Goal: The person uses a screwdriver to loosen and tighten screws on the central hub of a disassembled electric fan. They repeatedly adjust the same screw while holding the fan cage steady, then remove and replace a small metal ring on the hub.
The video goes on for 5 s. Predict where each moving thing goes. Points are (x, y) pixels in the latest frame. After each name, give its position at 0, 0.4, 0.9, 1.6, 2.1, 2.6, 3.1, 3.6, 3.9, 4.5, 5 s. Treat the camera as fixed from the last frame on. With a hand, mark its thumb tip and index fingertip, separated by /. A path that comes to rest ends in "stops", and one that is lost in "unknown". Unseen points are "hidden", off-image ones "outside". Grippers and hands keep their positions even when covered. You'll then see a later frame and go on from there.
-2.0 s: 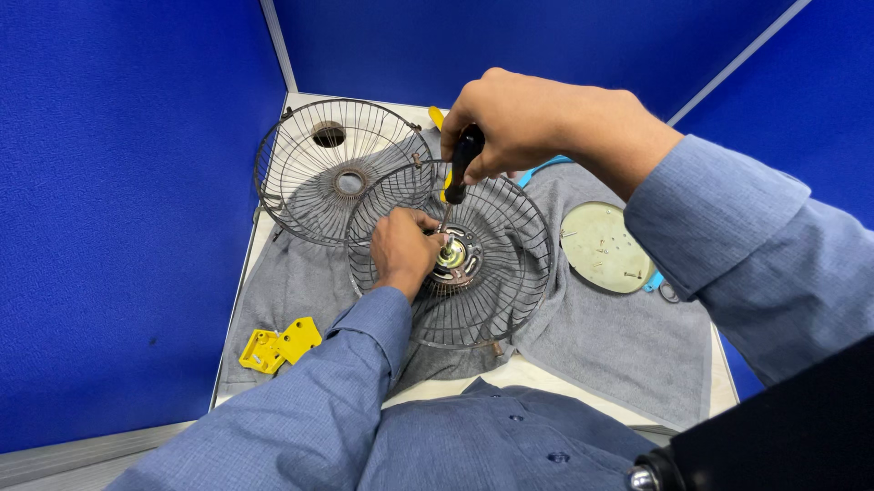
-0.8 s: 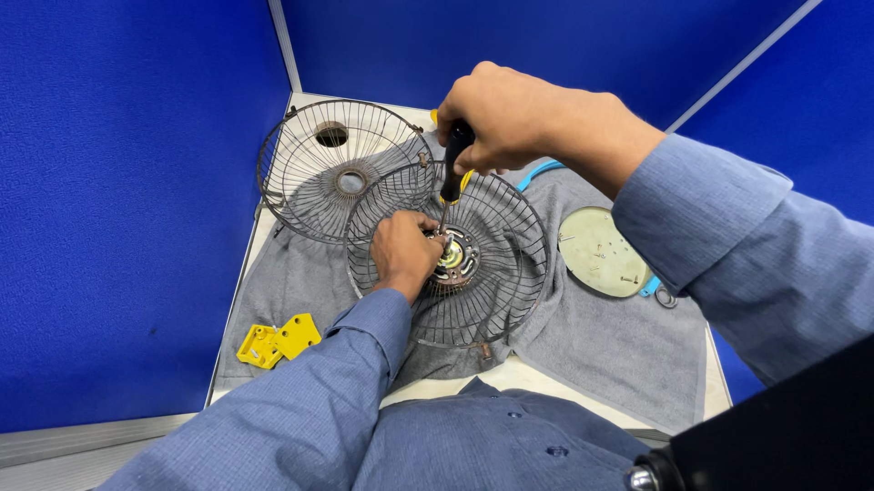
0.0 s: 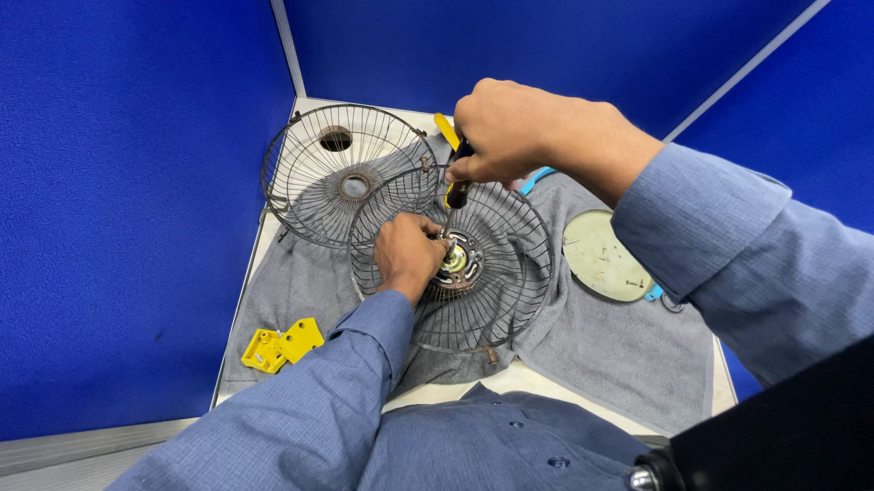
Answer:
black-handled screwdriver: (459, 190) (458, 185) (464, 195) (456, 191) (457, 192) (504, 138) (567, 201) (553, 196) (552, 196) (576, 163) (511, 201)
left hand: (449, 243)/(437, 232) (449, 242)/(438, 230) (447, 244)/(436, 232) (447, 246)/(437, 233) (450, 246)/(438, 234) (416, 207)/(399, 187) (384, 218)/(371, 244) (381, 219)/(371, 250) (382, 220)/(367, 256) (367, 196)/(383, 196) (419, 213)/(444, 199)
right hand: (454, 177)/(491, 163) (475, 184)/(451, 155) (444, 169)/(511, 175) (434, 150)/(506, 168) (467, 165)/(502, 159) (531, 90)/(560, 125) (575, 213)/(558, 222) (563, 210)/(548, 220) (561, 210)/(545, 221) (580, 184)/(571, 194) (476, 232)/(472, 228)

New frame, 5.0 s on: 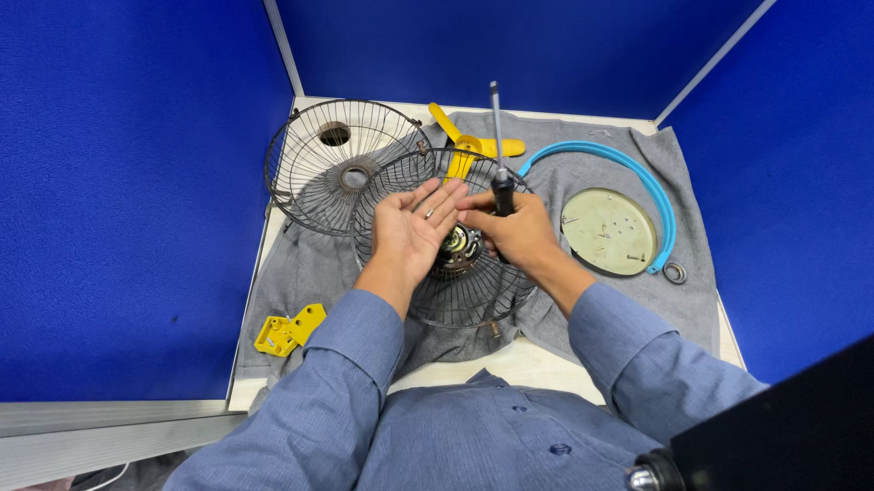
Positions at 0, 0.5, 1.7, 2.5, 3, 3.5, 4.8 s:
black-handled screwdriver: (503, 181) (463, 196) (491, 229) (468, 224) (515, 194) (508, 217) (533, 228)
small metal screw: (429, 214) hidden (460, 256) (454, 259) hidden hidden (462, 263)
left hand: (410, 198)/(436, 182) (410, 172)/(458, 191) (458, 273)/(449, 245) (458, 277)/(447, 250) (462, 262)/(459, 245) (456, 254)/(459, 246) (464, 263)/(458, 249)
right hand: (467, 216)/(464, 211) (456, 219)/(462, 218) (471, 259)/(468, 254) (460, 256)/(471, 250) (506, 227)/(500, 222) (497, 244)/(495, 243) (550, 235)/(552, 215)

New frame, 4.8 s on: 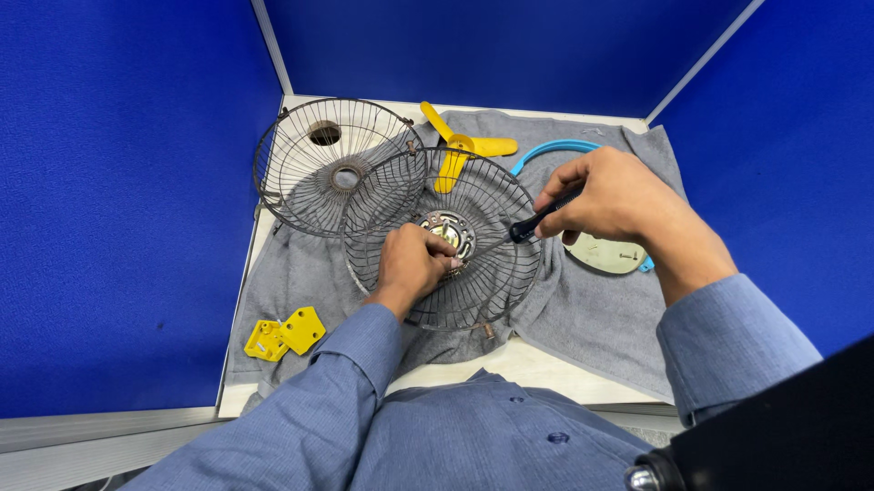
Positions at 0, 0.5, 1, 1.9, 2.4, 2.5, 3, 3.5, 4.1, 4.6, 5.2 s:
black-handled screwdriver: (526, 228) (516, 224) (511, 224) (503, 224) (493, 221) (490, 222) (486, 214) (478, 215) (481, 219) (574, 162) (636, 222)
small metal screw: (455, 263) (452, 256) (454, 256) (451, 259) (454, 259) (453, 260) (452, 259) (452, 260) (451, 260) (510, 248) (585, 233)
left hand: (457, 264)/(451, 249) (450, 258)/(449, 248) (452, 266)/(450, 254) (446, 260)/(448, 252) (450, 263)/(449, 254) (449, 263)/(449, 254) (447, 263)/(445, 254) (450, 263)/(446, 255) (452, 266)/(444, 257) (459, 234)/(453, 238) (583, 231)/(576, 238)
right hand: (543, 235)/(545, 215) (531, 233)/(531, 213) (528, 234)/(526, 212) (518, 233)/(517, 208) (498, 217)/(515, 199) (494, 218)/(515, 196) (499, 214)/(499, 195) (494, 215)/(494, 199) (481, 192)/(513, 207) (589, 165)/(567, 175) (602, 230)/(588, 231)

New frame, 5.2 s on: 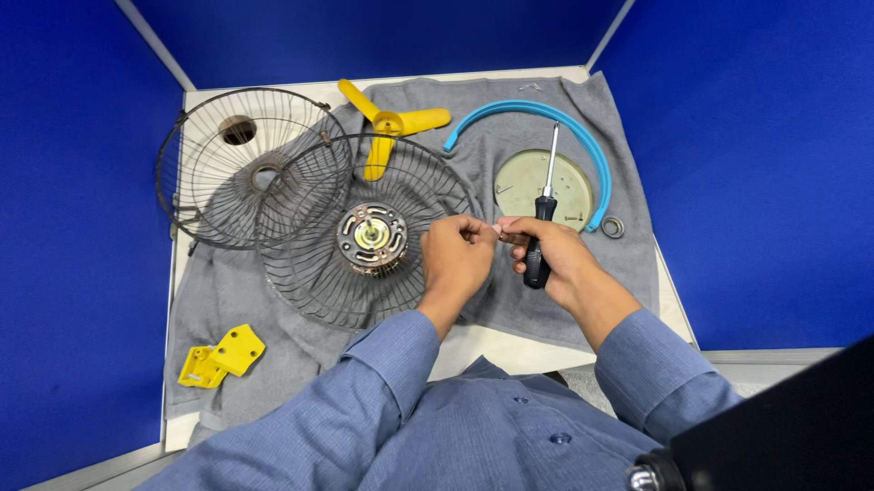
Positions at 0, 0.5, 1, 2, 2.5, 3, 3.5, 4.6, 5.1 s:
black-handled screwdriver: (545, 211) (609, 209) (633, 211) (610, 219) (611, 218) (612, 217) (615, 169) (421, 214) (412, 223)
wire fan cage with motor: (369, 233) (369, 233) (369, 233) (369, 233) (369, 233) (369, 233) (369, 233) (385, 222) (388, 235)
small metal screw: (496, 228) (562, 225) hidden hidden hidden hidden hidden hidden hidden
small metal screw: hidden hidden hidden hidden hidden hidden (569, 179) (390, 250) (392, 259)
left hand: (492, 228)/(487, 234) (555, 224)/(553, 228) (575, 241)/(561, 231) (545, 229)/(535, 225) (561, 191)/(548, 184) (568, 190)/(560, 189) (553, 178)/(551, 179) (377, 258)/(355, 216) (395, 262)/(365, 223)
right hand: (512, 223)/(501, 225) (572, 222)/(565, 219) (598, 220)/(595, 215) (582, 226)/(578, 229) (586, 226)/(581, 229) (589, 225)/(580, 228) (576, 181)/(566, 178) (403, 251)/(403, 245) (400, 254)/(411, 250)

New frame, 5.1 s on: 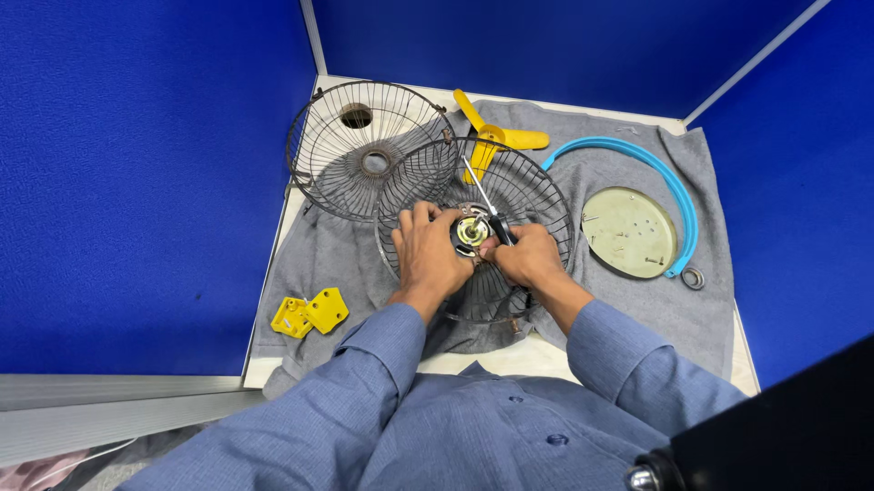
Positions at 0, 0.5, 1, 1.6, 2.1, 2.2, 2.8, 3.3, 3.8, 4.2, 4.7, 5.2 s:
black-handled screwdriver: (498, 225) (520, 222) (538, 222) (547, 236) (537, 236) (533, 241) (541, 230) (550, 231) (546, 240) (548, 238) (545, 247) (535, 242)
left hand: (481, 257)/(460, 216) (496, 263)/(465, 225) (483, 268)/(479, 250) (484, 267)/(477, 252) (485, 269)/(473, 254) (484, 269)/(474, 253) (483, 273)/(475, 204) (483, 274)/(491, 230) (482, 274)/(491, 234) (483, 273)/(488, 233) (482, 273)/(489, 236) (482, 272)/(488, 244)
right hand: (483, 252)/(492, 250) (505, 247)/(510, 251) (542, 251)/(543, 236) (562, 249)/(555, 228) (554, 249)/(543, 225) (545, 242)/(552, 240) (558, 225)/(567, 206) (569, 238)/(584, 211) (563, 219)/(608, 256) (565, 244)/(582, 223) (569, 230)/(611, 269) (554, 232)/(593, 244)

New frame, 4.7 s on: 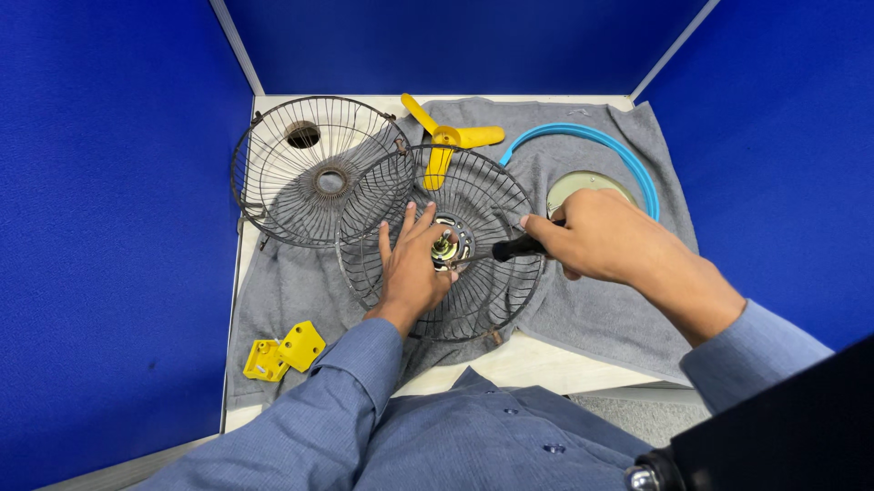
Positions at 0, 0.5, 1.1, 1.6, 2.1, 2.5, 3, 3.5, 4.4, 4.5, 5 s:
black-handled screwdriver: (509, 248) (497, 246) (487, 239) (473, 245) (475, 241) (482, 234) (476, 239) (483, 236) (483, 245) (484, 245) (492, 248)
right hand: (529, 229)/(576, 261) (514, 234)/(554, 240) (515, 250)/(489, 220) (470, 238)/(508, 234) (480, 240)/(511, 228) (471, 248)/(489, 203) (476, 240)/(523, 235) (505, 245)/(510, 218) (493, 245)/(518, 234) (491, 241)/(529, 237) (517, 262)/(496, 224)

